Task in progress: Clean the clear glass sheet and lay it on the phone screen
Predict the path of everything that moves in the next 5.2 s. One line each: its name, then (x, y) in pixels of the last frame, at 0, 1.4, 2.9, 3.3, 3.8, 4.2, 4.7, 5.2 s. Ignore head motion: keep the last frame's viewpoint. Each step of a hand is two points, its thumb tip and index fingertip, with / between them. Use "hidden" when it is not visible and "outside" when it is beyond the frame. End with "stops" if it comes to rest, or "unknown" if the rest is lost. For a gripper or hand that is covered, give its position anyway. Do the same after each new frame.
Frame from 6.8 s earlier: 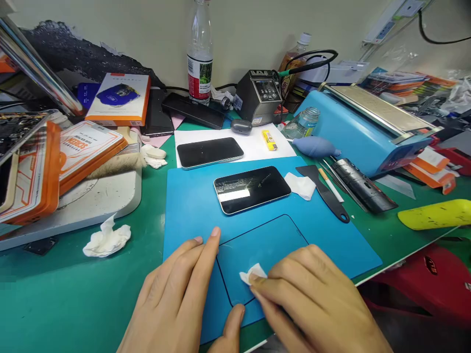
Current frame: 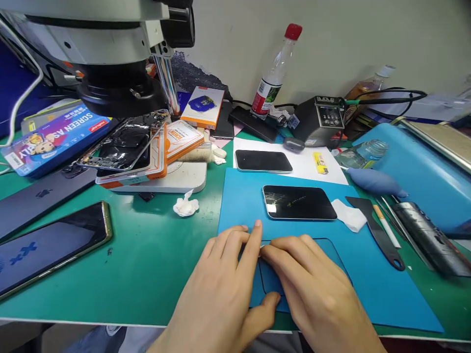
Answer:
small white cleaning wipe: (262, 248) (305, 279) (312, 248) (294, 289) (314, 258) (295, 257) (302, 263) (275, 256)
left hand: (257, 283)/(266, 224) (266, 287)/(274, 231) (263, 281)/(279, 227) (263, 281)/(276, 229) (261, 281)/(275, 229) (259, 282)/(273, 230) (259, 279)/(276, 230) (257, 279)/(279, 232)
right hand: (278, 260)/(258, 250) (321, 285)/(301, 282) (323, 261)/(312, 253) (326, 305)/(296, 288) (324, 263)/(310, 251) (308, 272)/(292, 260) (315, 271)/(299, 265) (297, 259)/(285, 267)

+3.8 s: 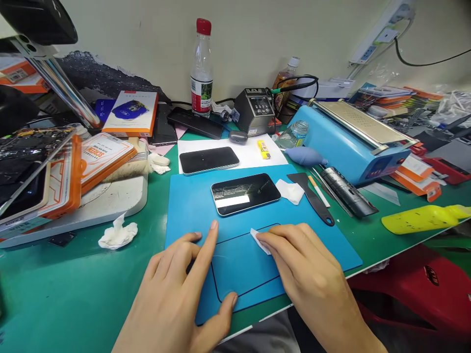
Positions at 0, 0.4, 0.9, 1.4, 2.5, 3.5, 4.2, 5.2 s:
small white cleaning wipe: (260, 240) (241, 247) (249, 250) (224, 253) (258, 273) (266, 264) (276, 231) (271, 267)
right hand: (269, 241)/(256, 234) (254, 257)/(239, 251) (259, 253)/(246, 252) (243, 248)/(236, 259) (270, 281)/(257, 282) (281, 254)/(275, 263) (285, 229)/(285, 237) (284, 272)/(276, 282)

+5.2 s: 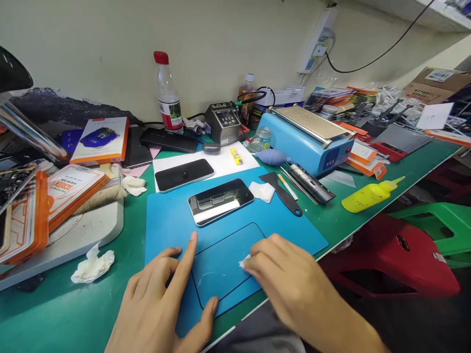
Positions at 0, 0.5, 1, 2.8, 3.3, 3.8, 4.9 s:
clear glass sheet with black border: (232, 263) (234, 263) (234, 266) (224, 270) (225, 267) (216, 258) (220, 281)
small white cleaning wipe: (245, 263) (290, 220) (289, 219) hidden hidden hidden hidden
left hand: (201, 287)/(196, 236) (211, 294)/(205, 252) (202, 295)/(211, 251) unknown
right hand: (255, 265)/(250, 275) (299, 212)/(296, 206) (295, 215)/(288, 214) (249, 216)/(253, 233) (252, 215)/(254, 231) (259, 216)/(238, 226) (260, 292)/(241, 213)

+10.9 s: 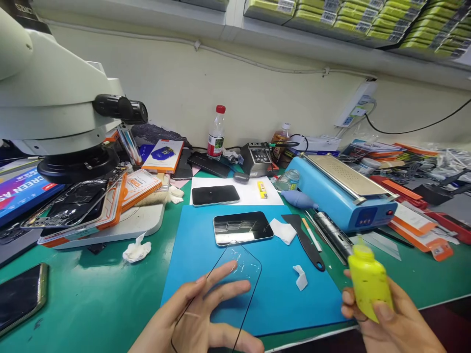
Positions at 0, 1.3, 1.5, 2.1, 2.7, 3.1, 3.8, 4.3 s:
clear glass sheet with black border: (219, 302) (199, 291) (200, 297) (202, 295) (216, 300) stops
small white cleaning wipe: (300, 277) (300, 277) (300, 271) (249, 284) (243, 276) (239, 277) (237, 285) (224, 287)
yellow squeeze bottle: (369, 282) (405, 273) stops
left hand: (211, 275)/(241, 264) (170, 324)/(186, 253) (169, 330)/(184, 264) (170, 317)/(185, 271) (191, 327)/(201, 270) (193, 316)/(203, 274) stops
right hand: (372, 292)/(362, 270) (322, 292)/(316, 271) (319, 284)/(301, 263) (264, 291)/(252, 284) (256, 278)/(244, 275) (258, 286)/(240, 282) (257, 291)/(239, 289) (245, 290)/(228, 287)

